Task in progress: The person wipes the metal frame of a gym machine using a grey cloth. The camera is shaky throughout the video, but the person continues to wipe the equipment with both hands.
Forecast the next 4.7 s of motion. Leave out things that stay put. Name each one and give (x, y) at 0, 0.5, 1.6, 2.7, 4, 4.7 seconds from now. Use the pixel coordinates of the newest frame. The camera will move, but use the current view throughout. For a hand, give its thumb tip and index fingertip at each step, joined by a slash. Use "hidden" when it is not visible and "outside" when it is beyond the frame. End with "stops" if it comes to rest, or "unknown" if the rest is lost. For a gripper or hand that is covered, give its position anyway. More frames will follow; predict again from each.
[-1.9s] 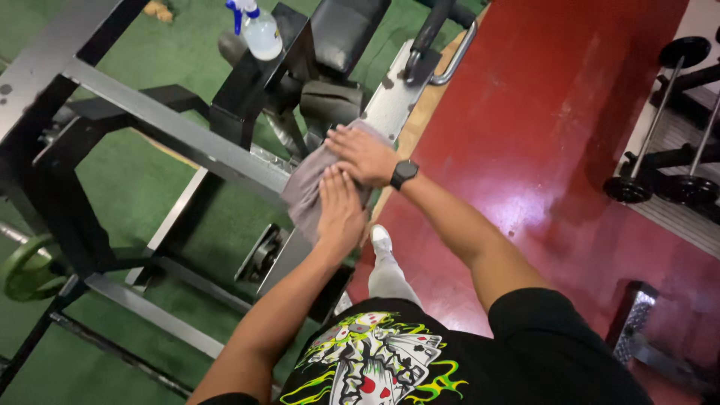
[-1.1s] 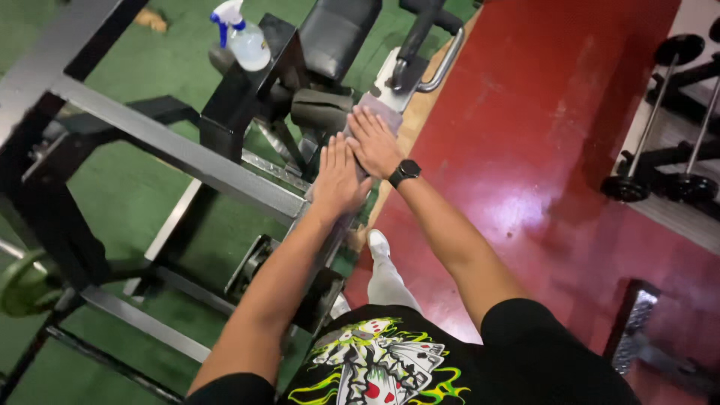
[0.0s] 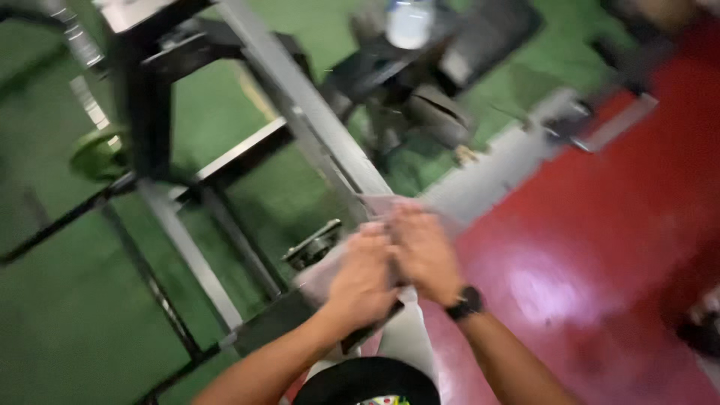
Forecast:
grey cloth: (371, 242) (489, 152) (502, 160) (444, 189) (462, 175) (494, 151)
left hand: (399, 291)/(387, 243) (507, 187)/(494, 133) (511, 192)/(499, 140) (466, 234)/(463, 188) (469, 226)/(477, 168) (514, 194)/(503, 132)
right hand: (389, 249)/(392, 220) (494, 135)/(490, 122) (501, 122)/(505, 133) (460, 167)/(473, 141) (476, 151)/(487, 126) (492, 116)/(487, 116)

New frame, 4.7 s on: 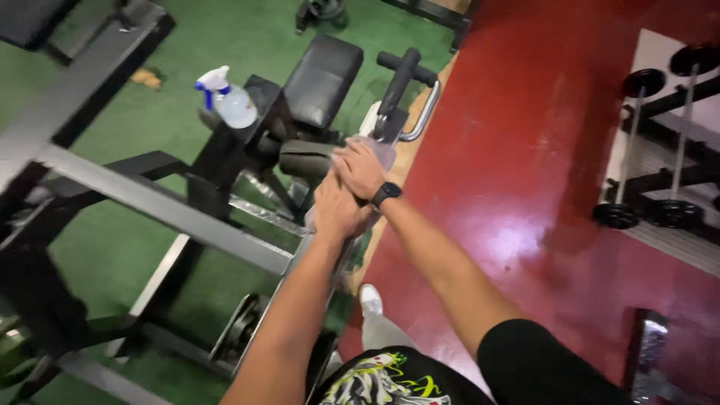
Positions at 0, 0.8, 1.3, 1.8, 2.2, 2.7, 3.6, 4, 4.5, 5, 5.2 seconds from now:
grey cloth: (349, 182) (276, 322) (315, 219) (338, 207) (287, 298) (293, 313) (300, 293) (324, 246) (316, 270) (326, 255) (339, 220)
left hand: (377, 207)/(344, 167) (297, 363)/(273, 324) (364, 256)/(341, 210) (365, 236)/(344, 192) (320, 371)/(301, 323) (322, 311)/(310, 277) (296, 253)/(296, 248) (298, 220)/(297, 196) (327, 301)/(324, 268) (348, 233)/(335, 209) (364, 200)/(350, 176)
right hand: (333, 158)/(333, 158) (277, 322)/(273, 292) (345, 199)/(338, 178) (338, 192)/(333, 171) (300, 310)/(298, 280) (316, 292)/(318, 266) (319, 271)/(356, 247) (319, 263)/(340, 238) (327, 308)/(345, 276) (358, 224)/(372, 214) (371, 190)/(385, 183)

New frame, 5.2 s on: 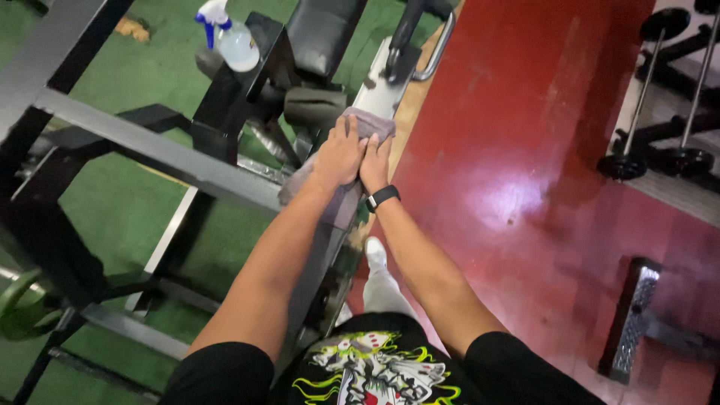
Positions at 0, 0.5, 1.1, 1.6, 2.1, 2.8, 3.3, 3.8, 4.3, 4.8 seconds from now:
grey cloth: (341, 163) (357, 130) (351, 158) (365, 117) (308, 236) (314, 229) (357, 124) (306, 241) (302, 254) (352, 137)
left hand: (366, 141)/(351, 116) (366, 118)/(342, 108) (365, 130)/(344, 133) (371, 102)/(349, 98) (325, 234)/(310, 206) (334, 228)/(335, 193) (372, 122)/(369, 94) (323, 254)/(293, 229) (342, 261)/(317, 228) (383, 153)/(347, 108)
right hand: (373, 130)/(387, 124) (372, 110)/(392, 109) (374, 123)/(386, 130) (374, 89)/(390, 95) (332, 230)/(337, 220) (347, 196)/(354, 190) (378, 93)/(373, 106) (319, 235)/(355, 211) (321, 233)/(309, 210) (350, 112)/(342, 93)

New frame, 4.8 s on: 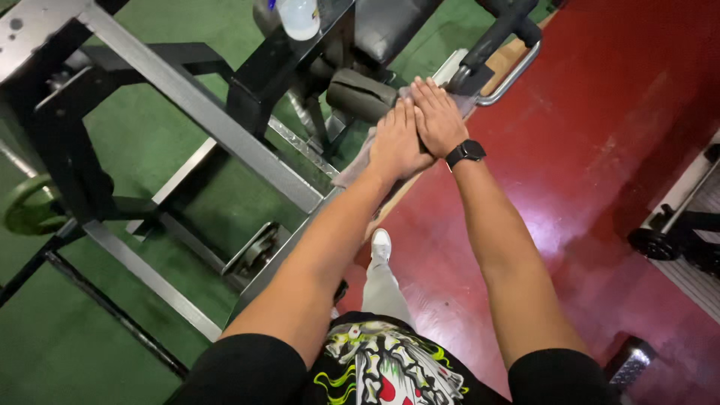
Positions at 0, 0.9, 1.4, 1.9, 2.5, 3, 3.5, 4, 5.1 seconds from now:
grey cloth: (405, 133) (347, 182) (389, 140) (317, 234) (405, 137) (340, 211) (354, 247) outside (341, 196)
left hand: (432, 158)/(410, 101) (381, 209)/(377, 164) (418, 166)/(403, 113) (335, 284)/(329, 242) (422, 174)/(405, 116) (356, 242)/(356, 206) (320, 243)/(334, 226) outside (350, 233)/(348, 201)
right hand: (412, 107)/(410, 84) (379, 165)/(378, 138) (403, 113)/(410, 88) (330, 238)/(332, 207) (401, 99)/(404, 79) (352, 201)/(358, 172) (386, 233)/(382, 218) outside (367, 197)/(366, 177)

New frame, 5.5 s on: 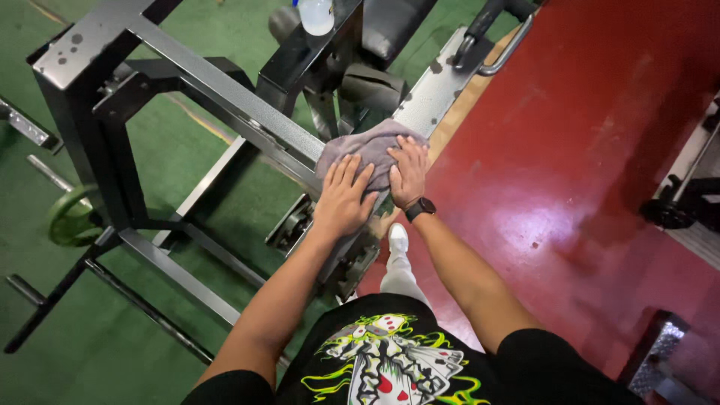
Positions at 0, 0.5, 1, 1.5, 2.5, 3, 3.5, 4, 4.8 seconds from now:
grey cloth: (369, 160) (385, 155) (377, 136) (417, 96) (380, 151) (411, 116) (323, 230) (409, 108) (325, 219)
left hand: (378, 196)/(372, 166) (365, 131)/(367, 119) (380, 97)/(380, 95) (350, 123)/(353, 117) (405, 171)/(399, 139) (426, 130)/(414, 98) (336, 270)/(327, 228) (435, 135)/(419, 90) (345, 245)/(343, 212)
right hand: (392, 166)/(387, 150) (399, 159)/(425, 132) (431, 126)/(443, 128) (470, 144)/(470, 137) (397, 151)/(399, 125) (414, 105)/(419, 82) (323, 253)/(324, 215) (416, 88)/(411, 68) (340, 222)/(336, 195)

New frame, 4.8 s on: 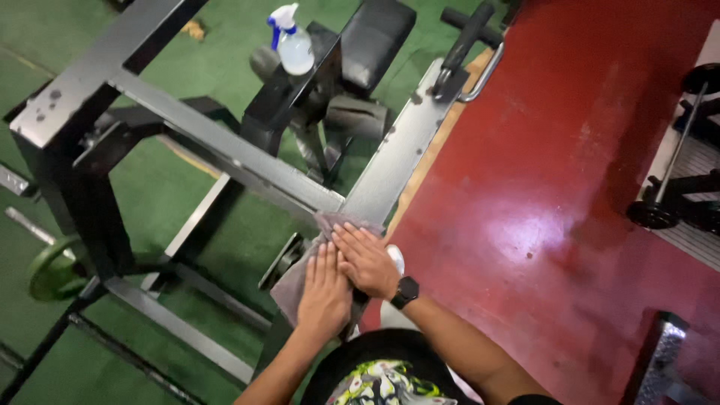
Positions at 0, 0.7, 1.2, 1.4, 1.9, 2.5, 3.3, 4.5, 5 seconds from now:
grey cloth: (324, 261) (401, 143) (321, 275) (357, 222) (401, 152) (323, 273) (394, 156) (396, 158) (338, 247)
left hand: (346, 286)/(342, 253) (428, 173)/(412, 138) (346, 309)/(333, 272) (379, 254)/(361, 215) (417, 155)/(385, 128) (354, 306)/(336, 271) (420, 181)/(394, 143) (416, 182)/(402, 142) (376, 277)/(365, 239)
right hand: (339, 264)/(334, 235) (409, 139)/(409, 115) (327, 292)/(324, 252) (355, 218)/(347, 193) (386, 122)/(387, 117) (333, 280)/(330, 242) (388, 134)/(387, 115) (402, 135)/(395, 118) (372, 224)/(366, 205)

